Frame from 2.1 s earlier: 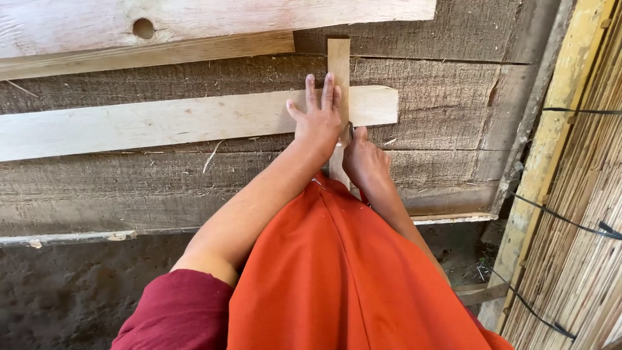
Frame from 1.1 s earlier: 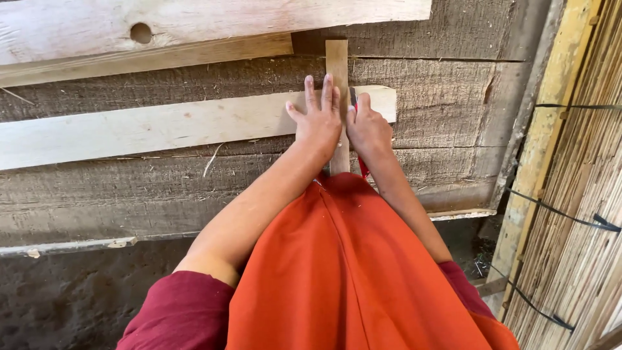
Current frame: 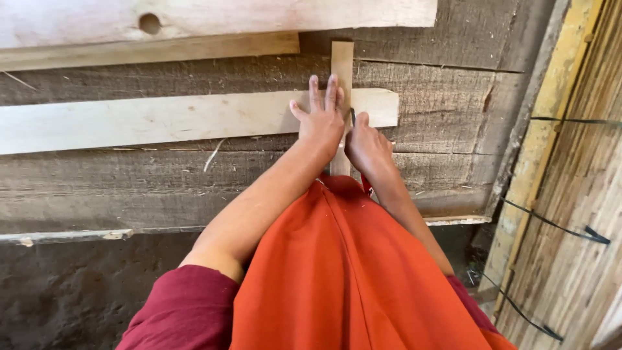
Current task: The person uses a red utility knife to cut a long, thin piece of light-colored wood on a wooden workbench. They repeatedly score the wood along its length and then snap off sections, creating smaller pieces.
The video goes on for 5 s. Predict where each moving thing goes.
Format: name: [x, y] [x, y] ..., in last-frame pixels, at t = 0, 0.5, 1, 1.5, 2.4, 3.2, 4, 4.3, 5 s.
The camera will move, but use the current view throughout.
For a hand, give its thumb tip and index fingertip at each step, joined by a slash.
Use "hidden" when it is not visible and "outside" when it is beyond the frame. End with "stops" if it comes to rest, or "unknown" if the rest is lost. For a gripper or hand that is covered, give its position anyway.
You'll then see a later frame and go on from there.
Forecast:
red utility knife: [359, 151] [353, 148] [359, 135] [359, 132] [357, 151] [355, 149] [359, 135] [362, 143] [353, 146]
left hand: [332, 122]/[340, 92] [338, 143]/[339, 91] [327, 129]/[337, 93] [330, 121]/[338, 93] [331, 122]/[337, 93] [338, 142]/[340, 92] [332, 132]/[337, 93] [331, 124]/[339, 92] [332, 137]/[338, 92]
right hand: [352, 132]/[357, 132] [355, 154]/[358, 155] [358, 114]/[360, 118] [351, 106]/[358, 108] [354, 126]/[355, 132] [354, 153]/[358, 154] [354, 106]/[358, 109] [355, 118]/[355, 121] [358, 154]/[357, 155]

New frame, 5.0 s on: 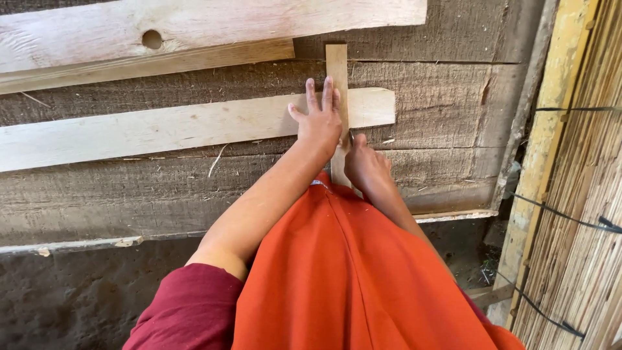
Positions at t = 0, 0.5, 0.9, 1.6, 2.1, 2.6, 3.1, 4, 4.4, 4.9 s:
red utility knife: [353, 146] [425, 130] [427, 143] stops
long thin pale wood strip: [180, 127] [180, 127] [180, 127] [180, 127] [180, 127] [180, 127] [180, 127] [164, 135] [173, 133] [170, 147]
short narrow wooden guide slat: [340, 117] [340, 117] [340, 117] [340, 117] [340, 117] [340, 117] [340, 117] [401, 122] [430, 115] [423, 115]
left hand: [332, 138]/[335, 94] [337, 144]/[336, 93] [338, 144]/[336, 94] [339, 145]/[336, 94] [337, 146]/[335, 94] [338, 146]/[336, 94] [339, 144]/[336, 93] [326, 130]/[328, 93] [341, 133]/[337, 92] [351, 118]/[339, 112]
right hand: [358, 152]/[357, 153] [417, 123]/[437, 107] [383, 116]/[394, 113] [377, 110]/[392, 112] [372, 111]/[395, 105] [372, 113]/[397, 105] [366, 127]/[379, 118] [380, 126]/[390, 123] [383, 124]/[381, 132] [378, 118]/[368, 116]

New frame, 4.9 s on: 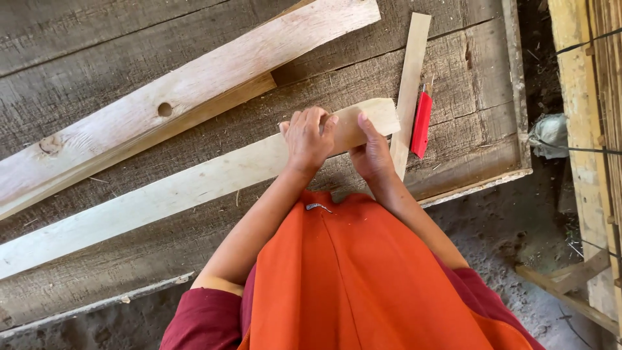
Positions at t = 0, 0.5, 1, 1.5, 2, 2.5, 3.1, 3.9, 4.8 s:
red utility knife: [422, 122] [422, 122] [422, 122] [423, 116] [336, 124] [333, 132] [338, 145] [345, 147] [333, 146]
long thin pale wood strip: [190, 187] [184, 198] [181, 189] [182, 175] stops
left hand: [336, 121]/[325, 119] [339, 125]/[330, 125] [328, 124]/[320, 107] [326, 135]/[311, 99] [326, 138]/[312, 99] [320, 136]/[313, 99] [318, 134]/[310, 95] [319, 137]/[307, 95] [315, 135]/[309, 95]
right hand: [362, 113]/[355, 115] [363, 116]/[352, 114] [349, 120]/[344, 137] [415, 122]/[429, 108] [332, 127]/[333, 108] [327, 123]/[327, 100] [327, 136]/[327, 118] [337, 135]/[339, 110] [322, 129]/[318, 113]

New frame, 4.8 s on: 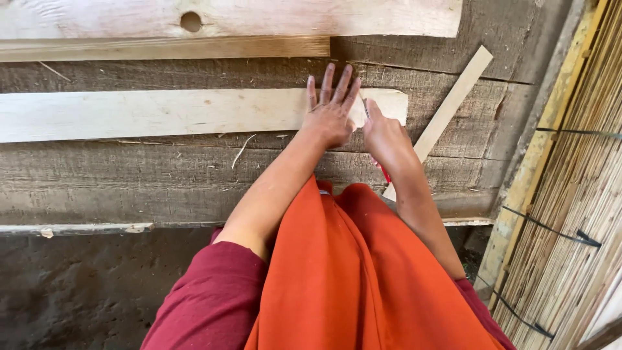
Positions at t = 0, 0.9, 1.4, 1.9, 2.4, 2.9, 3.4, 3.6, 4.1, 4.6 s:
red utility knife: [375, 144] [383, 143] [373, 130] [375, 136] [374, 153] [368, 174] stops
long thin pale wood strip: [192, 112] [192, 112] [192, 112] [192, 112] [192, 112] [192, 112] [190, 126] [190, 127] [196, 135] [184, 129]
left hand: [346, 120]/[358, 77] [353, 123]/[359, 75] [346, 122]/[357, 80] [345, 121]/[357, 77] [352, 125]/[359, 76] [352, 126]/[356, 83] [366, 114]/[368, 97] [367, 114]/[371, 99] [382, 119]/[379, 117] [374, 115]/[379, 111]
right hand: [373, 123]/[368, 102] [381, 133]/[380, 113] [371, 110]/[372, 88] [371, 111]/[370, 92] [368, 145]/[370, 124] [350, 176]/[347, 151] [393, 117]/[377, 117] [395, 115]/[377, 112] [371, 126]/[383, 121] [362, 125]/[384, 130]

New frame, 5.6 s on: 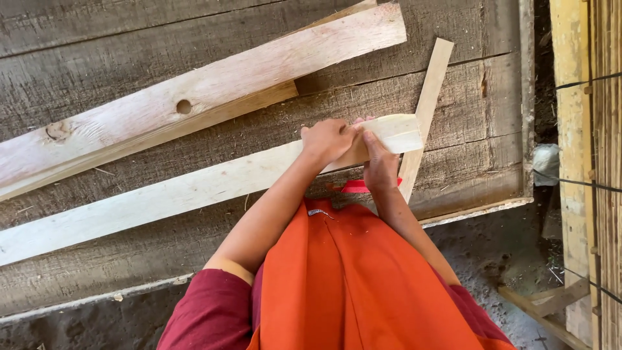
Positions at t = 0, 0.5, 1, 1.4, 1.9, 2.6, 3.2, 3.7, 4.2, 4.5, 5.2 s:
red utility knife: [364, 186] [364, 186] [364, 186] [364, 186] [378, 163] [359, 141] [358, 151] [358, 144] [357, 146] [358, 149] [357, 142]
left hand: [359, 127]/[350, 137] [363, 126]/[359, 136] [346, 125]/[346, 117] [341, 151]/[333, 117] [336, 151]/[332, 118] [345, 153]/[337, 119] stops
right hand: [365, 135]/[369, 126] [362, 134]/[377, 121] [360, 123]/[373, 123] [369, 174]/[375, 161] [376, 177]/[375, 165] [356, 148]/[364, 124] [357, 157]/[363, 133] [355, 148]/[361, 122] [355, 152]/[358, 129] [359, 155]/[362, 131] [356, 148]/[362, 123]

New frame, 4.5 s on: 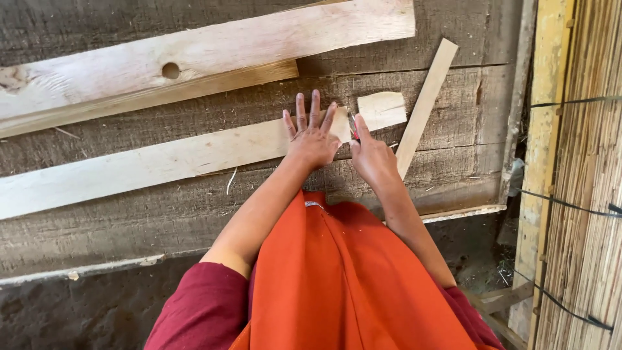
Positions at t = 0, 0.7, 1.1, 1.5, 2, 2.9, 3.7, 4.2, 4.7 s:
red utility knife: [357, 136] [355, 129] [355, 130] [356, 141] [355, 126] [394, 151] [347, 152] [271, 153] [203, 152]
long thin pale wood strip: [175, 160] [175, 160] [175, 160] [175, 160] [175, 160] [179, 161] [146, 174] [146, 166] [141, 169]
left hand: [338, 141]/[334, 104] [338, 138]/[335, 104] [338, 137]/[334, 103] [339, 138]/[335, 103] [337, 137]/[335, 103] [359, 152]/[364, 107] [310, 169]/[303, 130] [245, 177]/[226, 145] [169, 189]/[151, 157]
right hand: [356, 143]/[361, 119] [353, 136]/[362, 111] [351, 135]/[360, 110] [353, 148]/[361, 123] [353, 133]/[360, 108] [379, 153]/[388, 151] [334, 155]/[347, 149] [269, 162]/[276, 144] [219, 171]/[215, 146]

